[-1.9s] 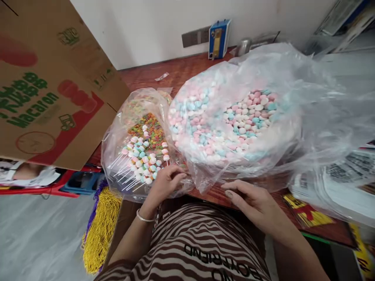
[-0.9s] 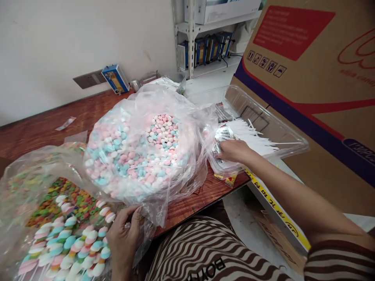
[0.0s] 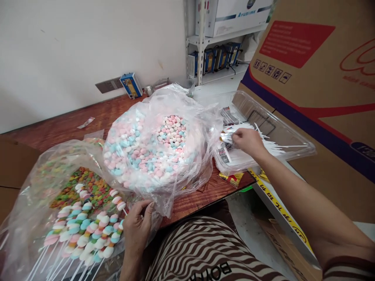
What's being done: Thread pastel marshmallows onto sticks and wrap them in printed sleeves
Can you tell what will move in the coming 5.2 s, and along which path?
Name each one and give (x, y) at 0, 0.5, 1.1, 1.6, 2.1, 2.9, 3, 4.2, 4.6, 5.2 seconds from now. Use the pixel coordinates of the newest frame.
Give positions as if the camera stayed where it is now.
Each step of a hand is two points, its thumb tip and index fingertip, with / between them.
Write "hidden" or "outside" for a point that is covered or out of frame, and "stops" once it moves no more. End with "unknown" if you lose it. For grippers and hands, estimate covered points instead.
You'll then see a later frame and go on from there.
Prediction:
printed clear candy sleeve: (227, 137) (159, 176) (129, 190) (124, 202) (125, 202) (126, 200) (126, 199) (123, 206) (102, 221) (66, 262)
pastel marshmallow skewer: (118, 201) (118, 201) (118, 201) (118, 201) (118, 201) (118, 201) (118, 201) (118, 201) (118, 201) (112, 212)
left hand: (152, 204)/(153, 205) (159, 184)/(164, 183) (151, 208)/(152, 201) (129, 195)/(127, 197) (122, 197)/(127, 194) (127, 194)/(131, 198) (123, 192)/(130, 199) (124, 194)/(129, 201) (88, 217)/(94, 224) (38, 269)/(53, 274)
right hand: (236, 137)/(233, 139) (160, 191)/(162, 187) (142, 179)/(146, 180) (136, 195)/(143, 198) (136, 190)/(150, 197) (137, 194)/(150, 197) (134, 201)/(143, 196) (131, 210)/(127, 206) (133, 205)/(127, 205) (128, 214)/(134, 215)

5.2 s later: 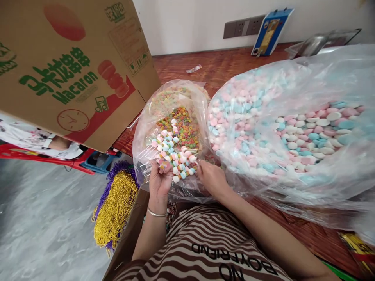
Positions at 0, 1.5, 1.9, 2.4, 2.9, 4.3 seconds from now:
printed clear candy sleeve: (163, 165) (187, 157) (191, 158) (198, 155) (206, 153) (225, 145)
pastel marshmallow skewer: (190, 156) (221, 174) (223, 173) (221, 173) (222, 172) (236, 168)
left hand: (153, 156)/(157, 165) (197, 153)/(190, 159) (202, 154)/(194, 161) (207, 148)/(206, 154) (215, 145)/(215, 147) (226, 153)/(227, 141)
right hand: (201, 167)/(201, 171) (254, 198)/(247, 195) (254, 194)/(250, 194) (247, 193)/(237, 198) (244, 197)/(236, 196) (253, 187)/(246, 193)

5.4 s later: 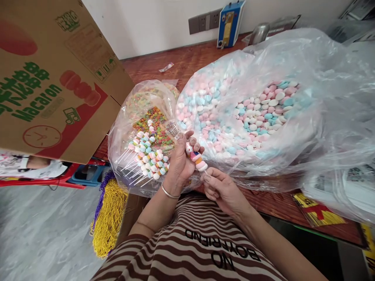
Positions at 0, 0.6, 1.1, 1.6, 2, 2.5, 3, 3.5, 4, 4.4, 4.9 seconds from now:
printed clear candy sleeve: (180, 138) (180, 136) (187, 139) (187, 139) (191, 135) (194, 142) (195, 135) (196, 146) (196, 140) (196, 138) (196, 142)
pastel marshmallow skewer: (196, 158) (199, 153) (200, 150) (199, 153) (197, 150) (200, 150) (204, 148) (201, 153) (203, 149) (202, 147) (200, 150)
left hand: (183, 132)/(192, 133) (188, 130)/(194, 132) (191, 130)/(193, 127) (188, 128)/(198, 134) (194, 134)/(199, 132) (203, 136)/(200, 139) (212, 143)/(211, 142) (187, 122)/(190, 122) (202, 134)/(203, 131) (211, 136)/(208, 138) (200, 128)/(201, 129)
right hand: (205, 174)/(206, 182) (211, 170)/(208, 172) (210, 165)/(207, 165) (211, 165)/(208, 174) (210, 168)/(205, 178) (213, 167)/(208, 162) (215, 165)/(210, 172) (216, 168)/(207, 177) (217, 163)/(210, 172) (211, 169)/(211, 175) (214, 168)/(213, 177)

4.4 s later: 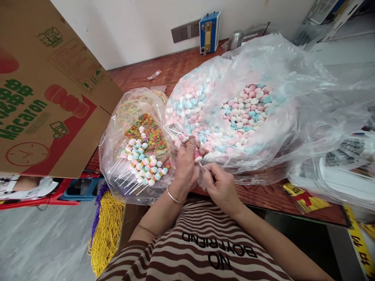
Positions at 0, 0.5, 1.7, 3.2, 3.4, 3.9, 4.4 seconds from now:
printed clear candy sleeve: (184, 141) (184, 145) (192, 150) (196, 134) stops
pastel marshmallow skewer: (191, 149) (190, 152) (195, 156) (198, 139) stops
left hand: (197, 138)/(196, 140) (186, 131)/(188, 132) (194, 136)/(198, 139) (202, 157)/(203, 160) (205, 160)/(208, 164) (201, 155)/(203, 156) (203, 156)/(201, 154)
right hand: (202, 169)/(203, 176) (204, 168)/(204, 177) (204, 164)/(199, 158) (209, 167)/(208, 176) (212, 164)/(210, 173) (211, 167)/(210, 176) (210, 167)/(209, 177)

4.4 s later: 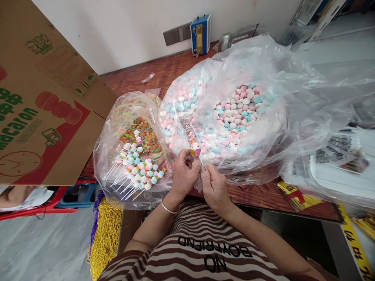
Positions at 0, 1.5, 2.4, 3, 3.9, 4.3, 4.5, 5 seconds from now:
printed clear candy sleeve: (190, 137) (182, 146) (202, 152) (215, 153) (238, 167) (230, 160) (223, 155) (229, 159)
pastel marshmallow skewer: (192, 140) (186, 148) (203, 155) (214, 155) (235, 168) (229, 162) (221, 158) (227, 161)
gold twist tie: hidden hidden hidden hidden (220, 176) (220, 175) (213, 171) (217, 171)
left hand: (197, 158)/(195, 157) (198, 155)/(204, 156) (214, 173)/(209, 172) (214, 168)/(213, 173) (219, 175)/(220, 175) (225, 178)/(218, 177) (217, 173)/(210, 174) (213, 174)/(216, 168)
right hand: (204, 170)/(203, 180) (202, 164)/(201, 164) (234, 188)/(229, 189) (268, 197)/(266, 204) (226, 183)/(221, 183) (224, 176)/(225, 183) (216, 180)/(215, 169) (222, 174)/(221, 182)

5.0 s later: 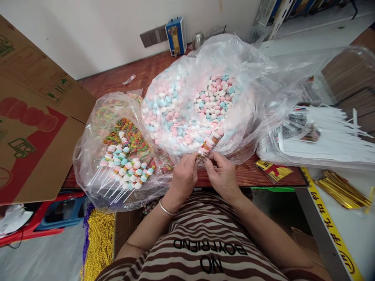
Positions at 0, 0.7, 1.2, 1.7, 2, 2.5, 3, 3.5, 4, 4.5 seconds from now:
printed clear candy sleeve: (210, 144) (206, 143) (205, 143) (189, 172) (162, 174) (127, 178) hidden hidden hidden hidden
pastel marshmallow skewer: (208, 146) (205, 145) (203, 145) (189, 170) (164, 176) (129, 177) hidden hidden hidden hidden
gold twist tie: (200, 157) (198, 156) (196, 156) (184, 175) (174, 191) (140, 172) hidden hidden hidden hidden
left hand: (197, 160)/(200, 155) (196, 160)/(200, 154) (195, 159)/(199, 153) (188, 175)/(198, 185) (177, 160)/(171, 135) (104, 172)/(79, 156) (94, 190)/(84, 178) (189, 157)/(192, 150) (194, 159)/(197, 153) (196, 158)/(198, 153)
right hand: (204, 158)/(205, 166) (199, 157)/(202, 163) (197, 157)/(201, 163) (194, 161)/(198, 165) (181, 185)/(182, 193) (138, 179)/(147, 174) (155, 223)/(157, 225) (245, 177)/(243, 181) (226, 170)/(222, 174) (307, 132)/(304, 133)

